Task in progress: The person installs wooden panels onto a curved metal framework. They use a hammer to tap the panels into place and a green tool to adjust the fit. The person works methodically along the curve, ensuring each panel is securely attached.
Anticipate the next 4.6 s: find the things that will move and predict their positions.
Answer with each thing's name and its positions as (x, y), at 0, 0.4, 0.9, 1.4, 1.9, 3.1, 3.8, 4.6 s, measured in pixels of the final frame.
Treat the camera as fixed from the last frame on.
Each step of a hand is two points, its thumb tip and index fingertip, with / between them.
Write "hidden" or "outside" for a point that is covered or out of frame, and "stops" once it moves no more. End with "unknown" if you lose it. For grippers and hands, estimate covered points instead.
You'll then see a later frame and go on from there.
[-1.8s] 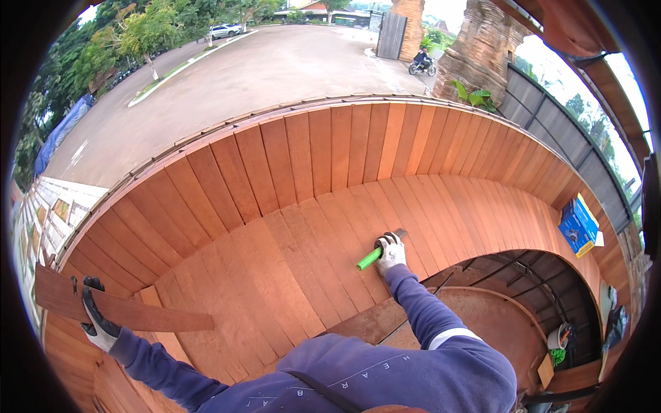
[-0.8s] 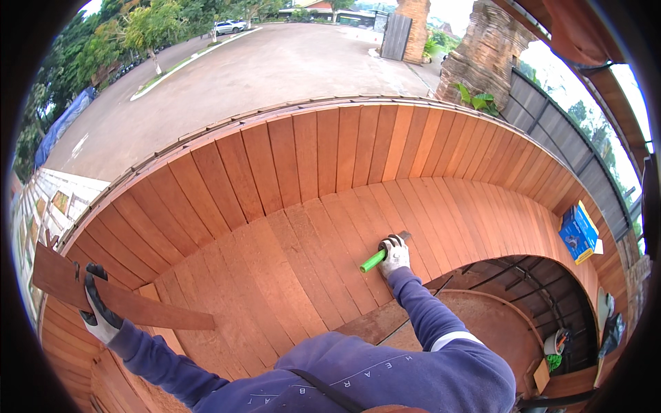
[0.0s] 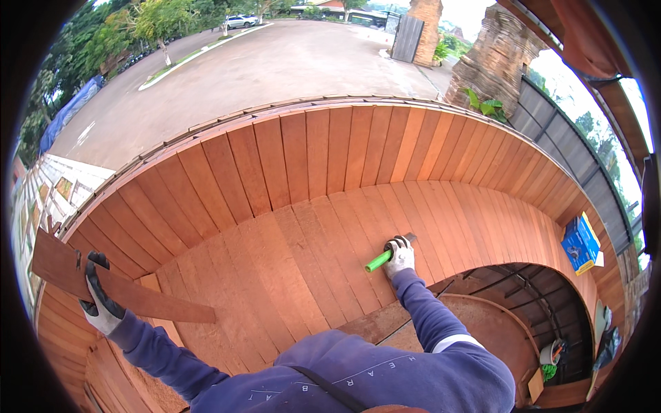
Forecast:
notched wooden plank: (129, 295) (129, 293) (128, 287) (131, 289) (134, 293) (133, 290) (157, 339) (288, 390)
green-handled chopping blade: (391, 253) (391, 253) (393, 252) (392, 253) (392, 253) (391, 253) (387, 249) (463, 351)
left hand: (91, 278)/(83, 260) (97, 279)/(90, 260) (104, 273)/(93, 254) (110, 277)/(95, 258) (112, 287)/(98, 262) (109, 279)/(102, 258) (138, 335)/(121, 312) (281, 391)/(264, 377)
right hand: (386, 255)/(387, 246) (387, 255)/(389, 246) (389, 254)/(390, 247) (387, 252)/(388, 246) (388, 253)/(389, 246) (388, 253)/(388, 246) (383, 249)/(385, 244) (457, 351)/(456, 343)

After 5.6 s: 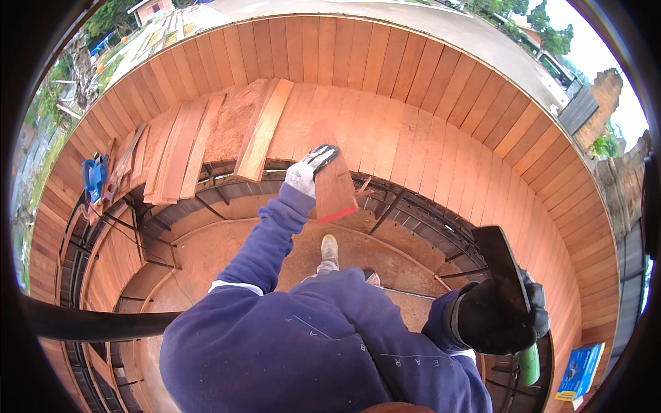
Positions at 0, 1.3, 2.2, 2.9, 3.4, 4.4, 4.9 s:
notched wooden plank: (332, 178) (324, 176) (327, 160) (337, 169) (333, 174) (309, 199) (235, 303)
green-handled chopping blade: (516, 305) (428, 224) (514, 285) (423, 222) (447, 254) (396, 262) (329, 313)
left hand: (326, 172)/(333, 151) (317, 167)/(328, 151) (324, 165)/(326, 144) (333, 169)/(339, 150) (329, 171)/(339, 155) (306, 204)/(305, 190) (195, 301)/(189, 275)
right hand: (508, 316)/(504, 295) (418, 220)/(425, 204) (528, 311)/(525, 287) (413, 210)/(409, 196) (431, 242)/(434, 219) (391, 258)/(394, 237) (316, 321)/(319, 307)

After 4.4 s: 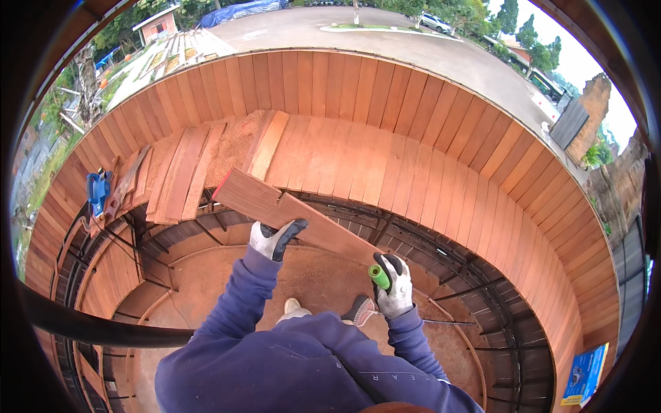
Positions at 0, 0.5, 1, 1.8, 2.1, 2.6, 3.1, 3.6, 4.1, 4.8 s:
notched wooden plank: (302, 222) (232, 318) outside hidden hidden (101, 391) (96, 360) (95, 350) (98, 342) (97, 340)
green-handled chopping blade: (383, 280) (323, 331) (242, 396) outside (137, 398) (116, 360) (102, 316) (97, 310) stops
left hand: (298, 226)/(298, 214) (195, 311)/(190, 288) outside outside outside (102, 394)/(104, 394) (96, 362)/(98, 361) (92, 349)/(94, 348) (94, 340)/(96, 341) (94, 339)/(96, 340)
right hand: (379, 277)/(381, 256) (310, 338)/(313, 325) (242, 408)/(243, 400) outside (140, 401)/(140, 397) (116, 362)/(116, 357) (103, 318)/(102, 314) (98, 312)/(97, 306) stops

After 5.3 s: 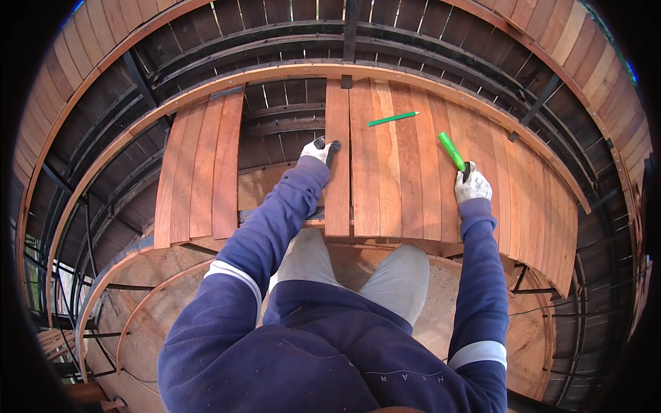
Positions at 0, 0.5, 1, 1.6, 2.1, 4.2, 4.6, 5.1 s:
notched wooden plank: (339, 155) (334, 155) (317, 155) (317, 154) (325, 156) (340, 156) (330, 150) (315, 188)
left hand: (338, 145)/(336, 142) (334, 144)/(331, 135) (320, 143)/(316, 134) (317, 146)/(313, 137) (325, 148)/(322, 139) (340, 139)/(338, 136) (325, 133)/(321, 141) (313, 195)/(312, 198)

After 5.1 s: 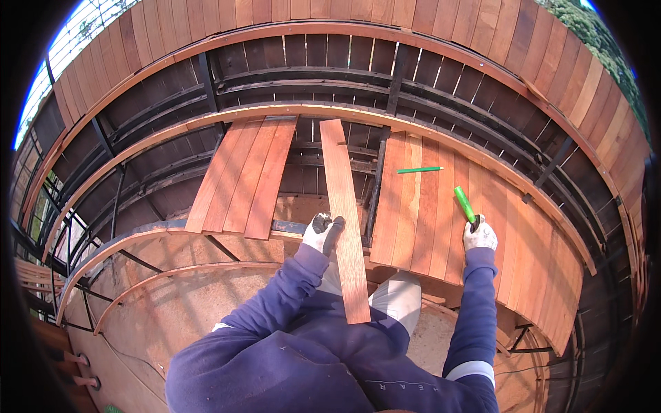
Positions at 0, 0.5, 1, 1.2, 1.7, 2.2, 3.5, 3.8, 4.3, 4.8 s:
notched wooden plank: (344, 215) (378, 192) (446, 282) (444, 323) (432, 327) (429, 331) (425, 332) (427, 328) (453, 335) (459, 334)
green-handled chopping blade: (472, 219) (456, 273) (448, 359) (456, 373) (477, 378) (487, 381) (507, 385) (462, 357) (493, 372) (498, 368)
left hand: (341, 220)/(339, 223) (367, 240)/(369, 229) (452, 239)/(459, 224) (436, 306)/(442, 299) (422, 322)/(425, 321) (418, 333)/(429, 326) (415, 333)/(424, 326) (419, 333)/(427, 326) (444, 338)/(447, 328) (449, 337)/(450, 325)
right hand: (470, 224)/(477, 219) (436, 274)/(445, 256) (440, 359)/(449, 345) (452, 363)/(461, 362) (473, 367)/(486, 359) (485, 368)/(491, 356) (504, 379)/(509, 370) (459, 353)/(466, 350) (492, 364)/(501, 358) (494, 353)/(502, 349)

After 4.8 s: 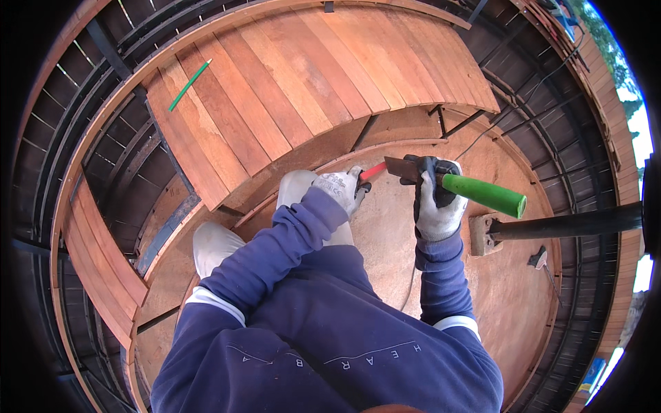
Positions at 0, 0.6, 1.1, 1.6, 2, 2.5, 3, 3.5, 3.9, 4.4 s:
notched wooden plank: (372, 176) (364, 163) (348, 177) (244, 180) (185, 190) (165, 201) (168, 178) (178, 155) stops
green-handled chopping blade: (444, 182) (518, 229) (444, 183) (337, 205) (251, 195) (267, 110) (277, 83) stops
left hand: (365, 187)/(354, 175) (358, 177)/(346, 163) (340, 179)/(338, 163) (201, 165)/(206, 172) (210, 211)/(213, 198) (148, 195)/(156, 189) (151, 164)/(156, 166) (159, 137)/(163, 139) (162, 135)/(166, 137) (160, 133)/(152, 127)
right hand: (422, 171)/(428, 159) (507, 203)/(492, 178) (429, 176)/(426, 167) (324, 221)/(323, 212) (245, 214)/(242, 202) (263, 120)/(264, 108) (279, 89)/(284, 77) stops

